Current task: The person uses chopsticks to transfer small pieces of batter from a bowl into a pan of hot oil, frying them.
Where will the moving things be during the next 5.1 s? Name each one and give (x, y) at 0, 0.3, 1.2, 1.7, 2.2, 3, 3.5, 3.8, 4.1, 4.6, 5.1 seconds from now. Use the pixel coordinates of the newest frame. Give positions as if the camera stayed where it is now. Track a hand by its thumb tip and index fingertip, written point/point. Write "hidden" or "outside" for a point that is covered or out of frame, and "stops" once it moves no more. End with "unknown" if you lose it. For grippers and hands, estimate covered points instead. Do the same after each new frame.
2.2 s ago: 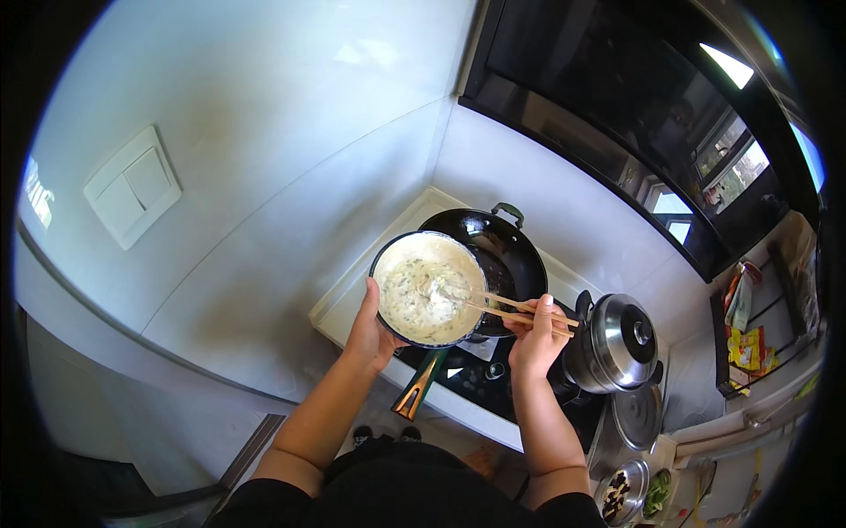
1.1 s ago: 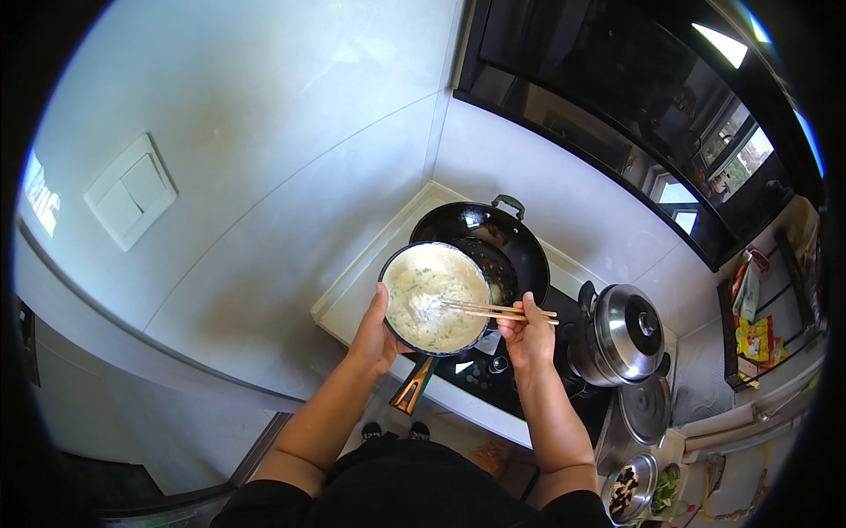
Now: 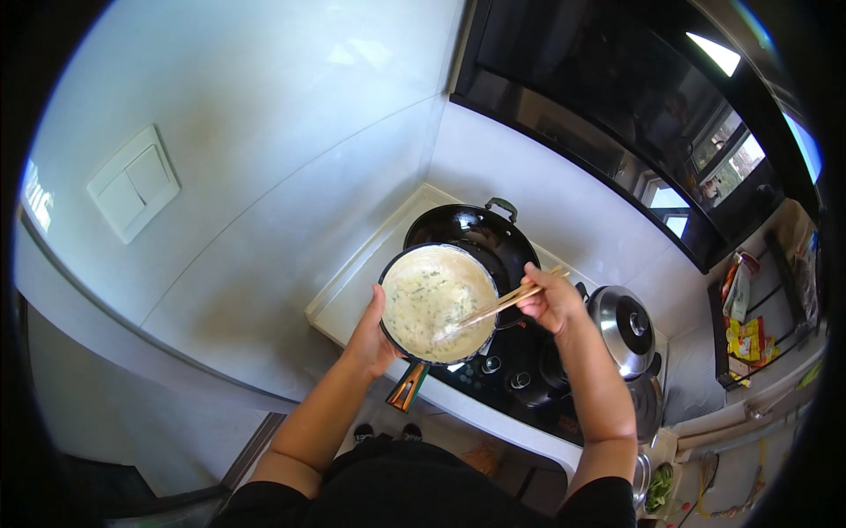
dark-rimmed bowl of batter: (438, 304) (425, 301) (440, 283) (466, 255) (472, 262) (453, 261) (444, 287) (418, 286) (406, 284) (426, 276) (424, 281)
pair of wooden chopsticks: (506, 302) (494, 285) (500, 293) (551, 240) (531, 255) (545, 273) (492, 284) (477, 288) (507, 272) (485, 281) (533, 280)
left hand: (371, 282)/(413, 286) (357, 283)/(401, 283) (377, 269)/(418, 271) (406, 238)/(450, 245) (415, 241)/(454, 252) (404, 241)/(430, 249) (396, 269)/(415, 273) (361, 273)/(392, 275) (353, 273)/(379, 273) (362, 269)/(399, 266) (367, 273)/(396, 270)
right hand: (530, 262)/(525, 279) (538, 268)/(523, 277) (518, 347)/(510, 331) (561, 277)/(574, 266) (571, 259)/(556, 264) (576, 249)/(562, 260) (523, 266)/(508, 278) (504, 263)/(493, 278) (517, 234)/(515, 254) (521, 288)/(519, 288) (572, 255)/(556, 266)

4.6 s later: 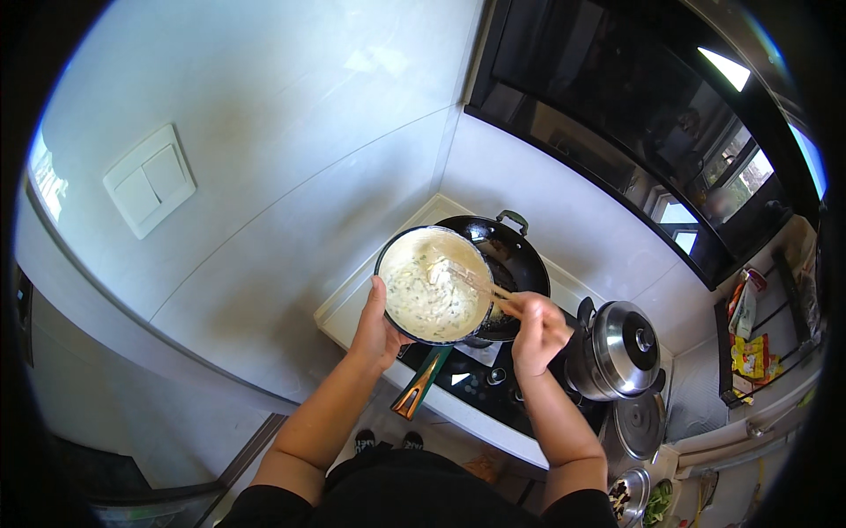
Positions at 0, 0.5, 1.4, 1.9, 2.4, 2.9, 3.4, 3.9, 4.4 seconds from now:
dark-rimmed bowl of batter: (435, 285) (433, 290) (448, 308) (450, 309) (449, 299) (433, 283) (426, 291) (435, 302) (434, 289)
pair of wooden chopsticks: (493, 292) (540, 292) (510, 308) (527, 296) (544, 275) (531, 290) (508, 317) (491, 313) (528, 268)
left hand: (372, 276)/(409, 275) (377, 279)/(405, 278) (399, 296)/(419, 297) (394, 291)/(428, 297) (390, 280)/(428, 285) (377, 266)/(410, 270) (374, 274)/(404, 279) (384, 285)/(409, 289) (385, 269)/(415, 279)
right hand: (528, 299)/(526, 300) (580, 268)/(564, 279) (543, 301)/(530, 306) (570, 305)/(556, 304) (579, 305)/(576, 297) (564, 283)/(549, 282) (540, 298)/(525, 309) (521, 296)/(507, 307) (571, 267)/(554, 273)

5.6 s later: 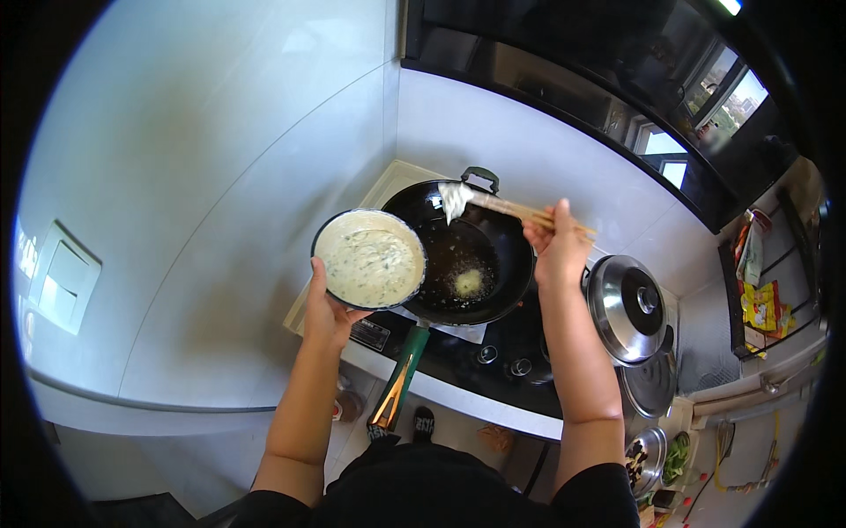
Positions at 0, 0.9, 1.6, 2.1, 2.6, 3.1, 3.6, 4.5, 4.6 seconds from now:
dark-rimmed bowl of batter: (369, 260) (350, 277) (347, 283) (347, 287) (348, 290) (349, 291) (351, 292) (378, 293) (377, 294)
pair of wooden chopsticks: (520, 211) (448, 227) (446, 221) (454, 270) (453, 304) (456, 296) (454, 295) (444, 336) (444, 338)
small lump of batter: (453, 199) (438, 265) (430, 254) (426, 254) (425, 271) (424, 281) (419, 282) hidden hidden
left hand: (313, 258)/(347, 254) (295, 278)/(329, 271) (294, 283)/(323, 276) (294, 289)/(324, 282) (291, 291)/(328, 284) (293, 293)/(330, 285) (294, 292)/(330, 284) (315, 289)/(355, 283) (315, 289)/(355, 284)
right hand: (563, 202)/(548, 211) (437, 206)/(453, 211) (436, 203)/(453, 206) (445, 279)/(451, 272) (452, 317)/(452, 308) (458, 316)/(456, 306) (456, 313)/(458, 303) (459, 350)/(461, 341) (461, 355)/(463, 346)

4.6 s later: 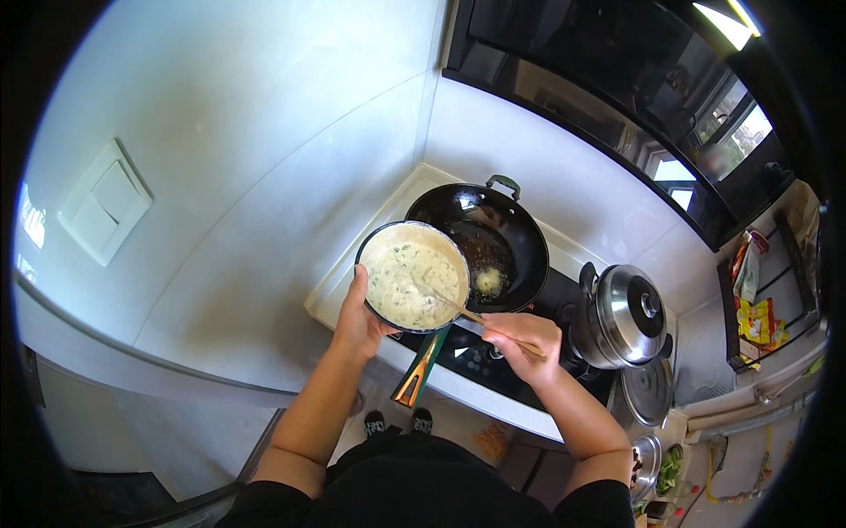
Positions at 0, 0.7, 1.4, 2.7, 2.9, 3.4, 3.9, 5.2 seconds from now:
dark-rimmed bowl of batter: (412, 276) (437, 304) (424, 306) (414, 308) (414, 305) (413, 282) (423, 239) (444, 251)
pair of wooden chopsticks: (477, 317) (499, 288) (482, 303) (466, 307) (464, 312) (458, 313) (487, 252) (498, 250)
left hand: (357, 264)/(390, 266) (375, 277)/(412, 285) (359, 275)/(403, 279) (352, 287)/(393, 285) (354, 287)/(393, 289) (361, 270)/(384, 270) (372, 234)/(404, 237) (385, 228)/(420, 235)
right hand: (492, 333)/(494, 325) (507, 283)/(508, 280) (499, 283)/(497, 285) (499, 282)/(488, 294) (493, 286)/(485, 299) (489, 295)/(478, 306) (526, 247)/(511, 255) (527, 220)/(514, 229)

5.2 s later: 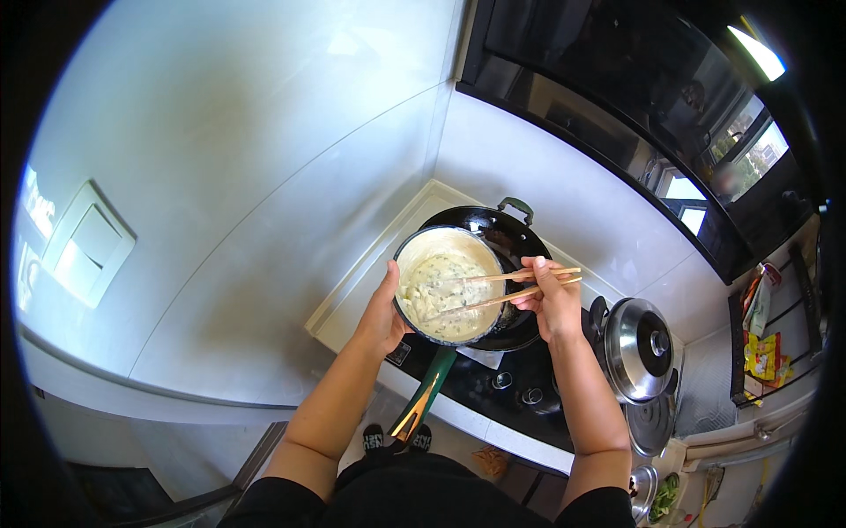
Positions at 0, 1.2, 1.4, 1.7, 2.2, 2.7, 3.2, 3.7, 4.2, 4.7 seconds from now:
dark-rimmed bowl of batter: (449, 285) (374, 314) (377, 313) (381, 325) (370, 335) (375, 322) (393, 293) (396, 308) (379, 320) (387, 311)
pair of wooden chopsticks: (506, 288) (432, 338) (441, 334) (455, 330) (425, 351) (445, 315) (481, 285) (462, 309) (432, 329) (452, 300)
left hand: (387, 260)/(424, 265) (316, 325)/(353, 311) (317, 323)/(353, 308) (319, 327)/(356, 312) (317, 336)/(345, 329) (315, 327)/(355, 316) (336, 294)/(372, 283) (335, 305)/(367, 294) (332, 321)/(350, 313) (328, 313)/(360, 301)
right hand: (539, 257)/(524, 265) (469, 324)/(454, 334) (472, 312)/(459, 320) (474, 299)/(465, 310) (449, 327)/(441, 342) (485, 298)/(471, 311) (514, 264)/(499, 276) (485, 279)/(475, 293) (457, 306)/(448, 319) (484, 284)/(471, 296)

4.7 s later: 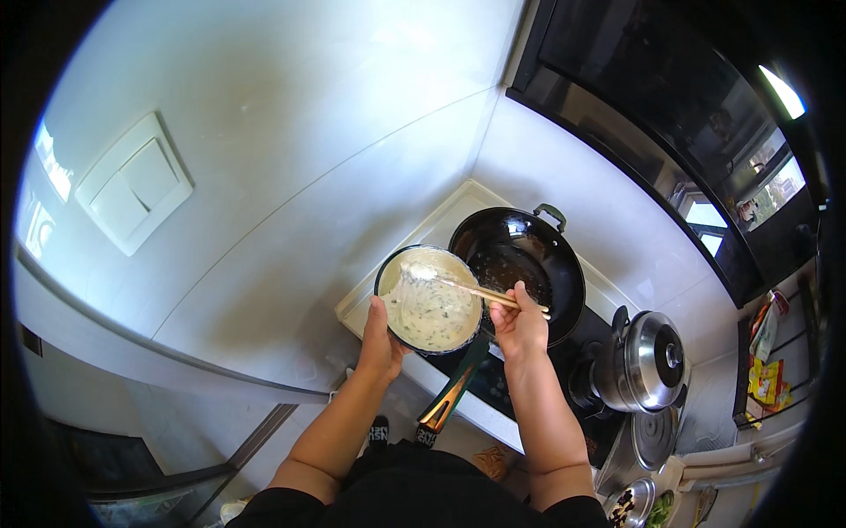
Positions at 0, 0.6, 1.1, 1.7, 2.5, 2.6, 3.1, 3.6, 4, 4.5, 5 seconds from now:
dark-rimmed bowl of batter: (428, 300) (440, 286) (419, 305) (413, 325) (410, 326) (411, 327) (423, 330) (419, 319) (419, 310) (436, 279) (462, 267)
pair of wooden chopsticks: (490, 294) (475, 301) (470, 340) (447, 341) (496, 322) (499, 324) (484, 336) (472, 341) (495, 313) (572, 223) (566, 255)
large lump of batter: hidden hidden hidden hidden hidden hidden hidden hidden (415, 275) (493, 175) (491, 217)
left hand: (371, 295)/(400, 288) (377, 279)/(414, 274) (355, 293)/(395, 288) (342, 306)/(391, 303) (345, 305)/(384, 303) (348, 306)/(385, 304) (363, 307)/(398, 305) (368, 314)/(383, 300) (354, 301)/(395, 296) (373, 266)/(412, 266) (401, 250)/(440, 253)
right hand: (522, 282)/(510, 293) (493, 305)/(490, 303) (490, 334)/(488, 330) (454, 342)/(455, 339) (520, 308)/(510, 308) (534, 305)/(522, 304) (509, 311)/(495, 325) (504, 324)/(489, 333) (535, 304)/(515, 313) (623, 235)/(603, 238) (609, 253)/(592, 258)

